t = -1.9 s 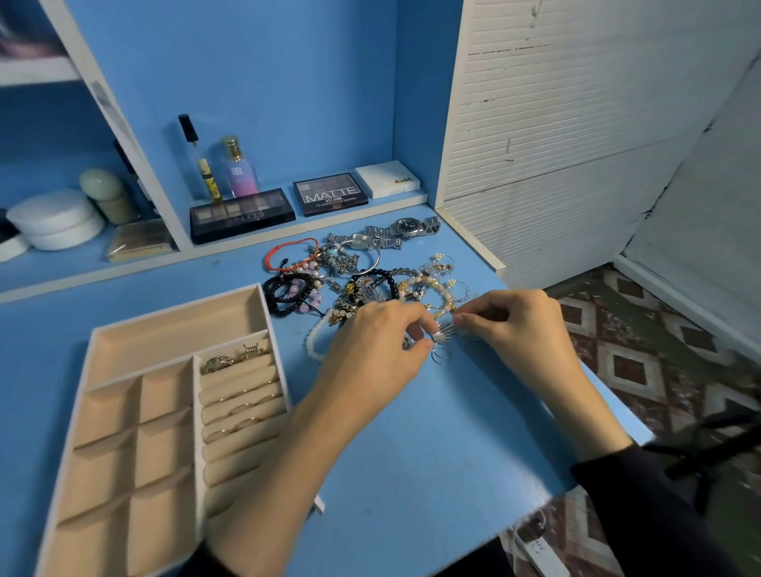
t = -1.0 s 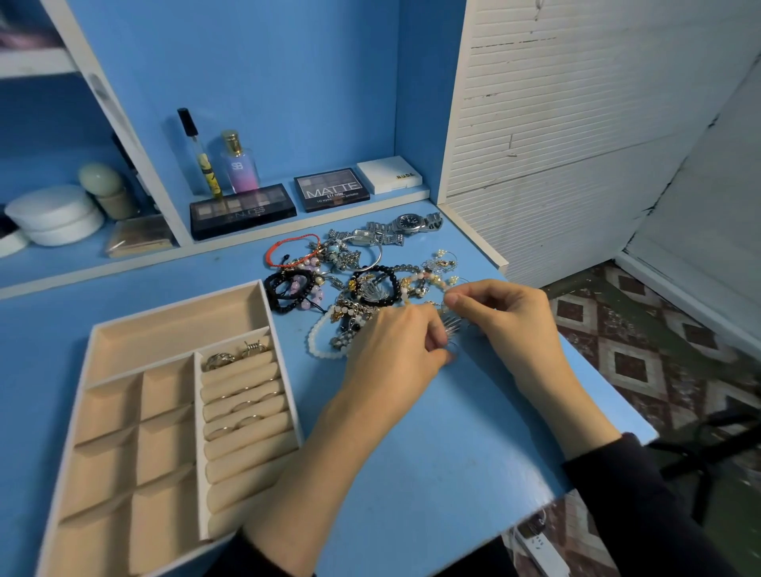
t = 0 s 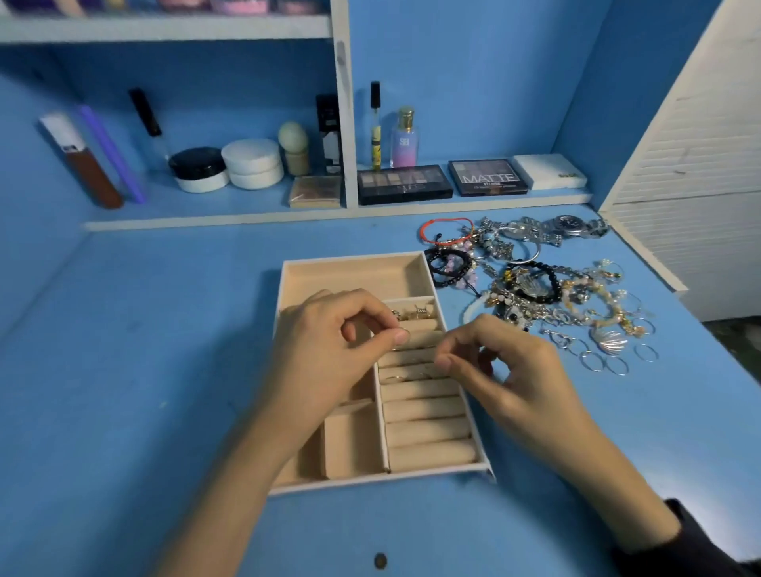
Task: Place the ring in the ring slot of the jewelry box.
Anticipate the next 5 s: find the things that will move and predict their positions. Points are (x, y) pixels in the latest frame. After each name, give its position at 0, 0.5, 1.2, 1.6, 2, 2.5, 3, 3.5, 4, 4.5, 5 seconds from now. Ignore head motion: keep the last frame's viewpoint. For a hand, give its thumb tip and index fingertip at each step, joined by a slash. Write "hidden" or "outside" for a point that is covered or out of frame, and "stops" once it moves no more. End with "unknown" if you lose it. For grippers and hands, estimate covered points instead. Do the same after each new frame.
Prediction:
thin metal ring: (438, 363) (437, 373) (424, 376) stops
thin metal ring: (404, 333) (401, 339) (405, 380) (403, 394) (403, 397) (403, 397) (399, 398) stops
thin silver ring: (591, 360) (591, 360) (591, 360) (591, 360) (591, 360) (591, 360) (591, 360) (591, 360) (591, 360) (594, 360) (517, 345)
thin silver ring: (646, 352) (646, 352) (646, 352) (646, 352) (646, 352) (646, 352) (646, 352) (646, 352) (645, 351) (640, 319) (578, 312)
left hand: (409, 335)/(402, 329) (407, 340)/(400, 333) (412, 382)/(403, 384) (414, 388)/(419, 391) (411, 385)/(425, 382) (407, 383)/(423, 380) (550, 340)/(559, 339) (612, 346)/(616, 337) (613, 357)/(603, 336) (610, 362)/(599, 343) (528, 339)/(532, 338)
right hand: (434, 357)/(437, 363) (442, 373)/(441, 378) (445, 346)/(435, 343) (445, 343)/(435, 342) (447, 342)/(436, 341) (449, 342)/(438, 342) (579, 321)/(577, 319) (634, 347)/(648, 344) (631, 350)/(639, 343) (621, 324)/(628, 315) (567, 311)/(574, 304)

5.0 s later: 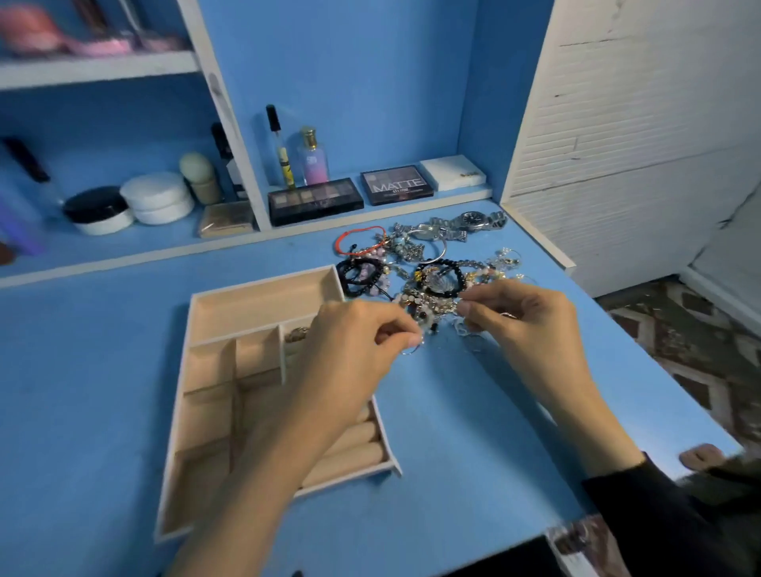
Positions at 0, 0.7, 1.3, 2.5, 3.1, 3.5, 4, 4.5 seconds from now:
thin silver ring: (415, 343) (331, 392) (329, 406) (324, 409) (324, 409) hidden hidden hidden
thin silver ring: (461, 303) (330, 357) (335, 358) (343, 403) (335, 402) (336, 401) hidden hidden
left hand: (423, 335)/(426, 334) (335, 393)/(331, 390) (327, 411)/(336, 411) (285, 340)/(303, 326) (290, 341)/(308, 329) (326, 391)/(326, 391) (338, 394)/(339, 400) (409, 344)/(415, 344)
right hand: (459, 303)/(460, 297) (336, 358)/(342, 361) (340, 356)/(343, 361) (353, 397)/(354, 400) (349, 399)/(347, 402) (349, 397)/(350, 403) (371, 347)/(369, 356) (488, 313)/(486, 312)

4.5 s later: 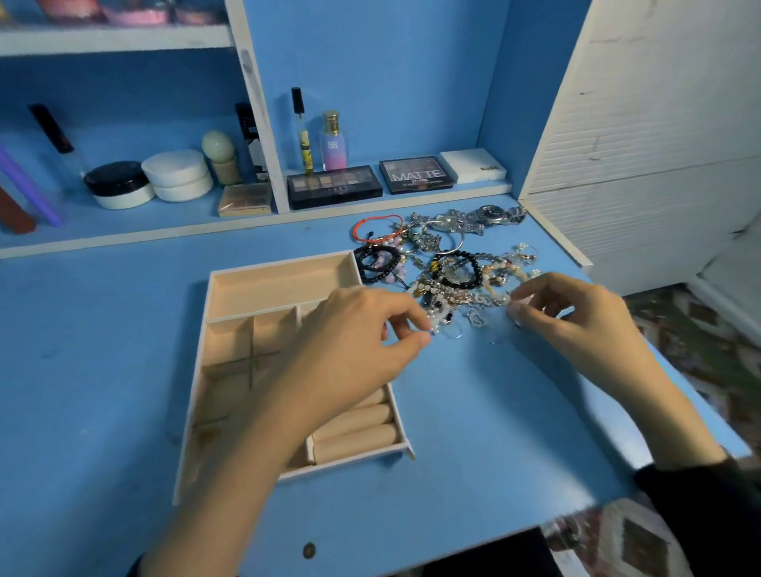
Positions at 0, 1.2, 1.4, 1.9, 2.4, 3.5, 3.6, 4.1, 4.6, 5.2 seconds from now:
thin silver ring: (511, 339) (511, 339) (508, 333) (493, 330) (334, 377) (332, 410) stops
thin silver ring: hidden (526, 298) (522, 294) (520, 295) (393, 335) (354, 373) (354, 373) (347, 396) (351, 404) (351, 406)
left hand: (434, 329)/(440, 329) (507, 334)/(504, 313) (508, 334)/(503, 319) (496, 335)/(497, 326) (346, 375)/(348, 372) (333, 397)/(350, 398) (337, 392)/(354, 392) (306, 331)/(321, 317) (303, 327)/(317, 315) (303, 327)/(317, 313)
right hand: (510, 305)/(509, 304) (520, 304)/(529, 287) (513, 300)/(523, 281) (516, 296)/(519, 284) (385, 337)/(388, 338) (355, 378)/(355, 379) (355, 379)/(355, 380) (349, 393)/(349, 396) (356, 401)/(340, 404) (350, 399)/(338, 381)

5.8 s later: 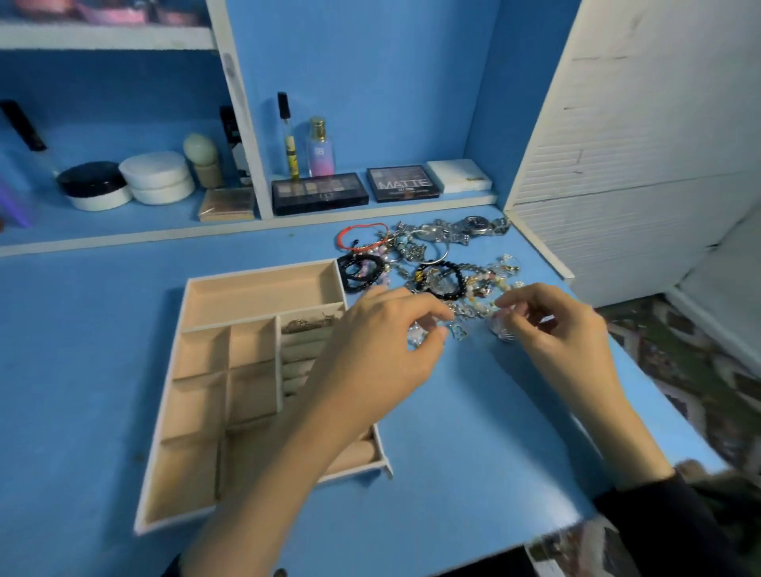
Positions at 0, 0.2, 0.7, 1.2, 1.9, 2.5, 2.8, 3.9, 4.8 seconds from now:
thin silver ring: (523, 320) (526, 319) (533, 316) (495, 296) (472, 303) (359, 385) (349, 412) hidden hidden
thin silver ring: (437, 341) (437, 341) (437, 341) (437, 341) (439, 340) (335, 367) (318, 373) (335, 399) (338, 442)
left hand: (444, 322)/(460, 315) (491, 310)/(503, 305) (464, 282)/(481, 283) (442, 308)/(453, 305) (458, 343)/(453, 335) (339, 368)/(339, 363) (315, 373)/(314, 367) (331, 404)/(328, 405) (335, 435)/(346, 437)
right hand: (500, 310)/(494, 308) (556, 306)/(546, 297) (525, 318)/(538, 311) (490, 292)/(495, 302) (470, 302)/(473, 308) (358, 392)/(361, 395) (349, 415)/(346, 416) (356, 339)/(358, 343) (357, 340)/(357, 340)

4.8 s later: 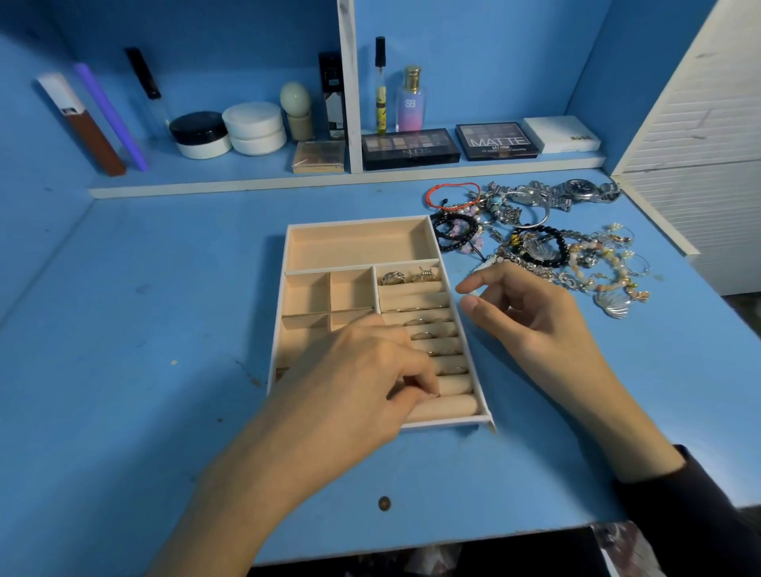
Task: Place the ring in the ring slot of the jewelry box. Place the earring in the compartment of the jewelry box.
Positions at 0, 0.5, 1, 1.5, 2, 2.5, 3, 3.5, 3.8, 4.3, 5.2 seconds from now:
silver shell earring: (612, 302) (612, 302) (612, 302) (612, 302) (612, 302) (612, 302) (636, 296) (665, 260) (647, 243) (631, 248) (410, 243)
silver shell earring: (540, 247) (540, 247) (540, 247) (540, 247) (540, 247) (540, 247) (540, 247) (540, 247) (540, 247) (558, 285) (336, 284)
left hand: (436, 386)/(448, 389) (442, 363)/(455, 339) (290, 269)/(298, 246) (293, 276)/(307, 264) (403, 242)/(409, 218) (567, 285)/(578, 263) (578, 282)/(590, 263) (550, 263)/(565, 246) (532, 270)/(562, 251) (587, 288)/(576, 276) (327, 290)/(332, 290)
right hand: (459, 297)/(459, 297) (460, 295)/(458, 294) (451, 278)/(439, 261) (465, 288)/(449, 272) (553, 256)/(534, 251) (621, 310)/(614, 284) (598, 300)/(603, 297) (633, 261)/(631, 273) (617, 243)/(616, 250) (608, 250)/(612, 257) (414, 250)/(417, 259)

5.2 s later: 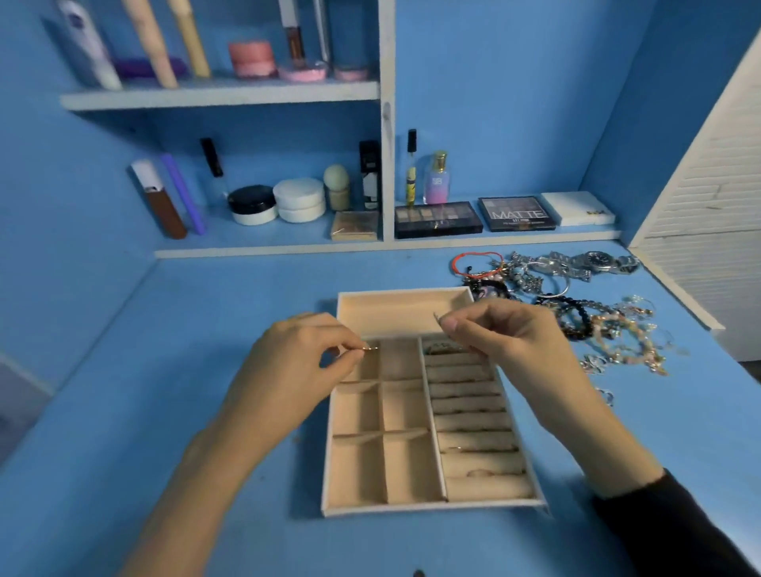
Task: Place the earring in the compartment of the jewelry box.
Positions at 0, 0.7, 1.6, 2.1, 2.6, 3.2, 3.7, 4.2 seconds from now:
silver shell earring: (442, 321) (352, 348) (356, 365) (359, 366) stops
silver shell earring: (370, 349) (349, 371) stops
left hand: (363, 356)/(366, 356) (310, 325)/(342, 325) (304, 323)/(333, 317) (429, 313)/(456, 314) (559, 338)/(582, 345) (567, 339)/(588, 343) (592, 351)/(602, 337) (602, 367)/(593, 348)
right hand: (444, 323)/(447, 332) (354, 337)/(351, 339) (363, 339)/(344, 340) (534, 320)/(507, 317) (608, 367)/(578, 350) (612, 370)/(590, 361) (634, 379)/(600, 356) (611, 386)/(631, 377)

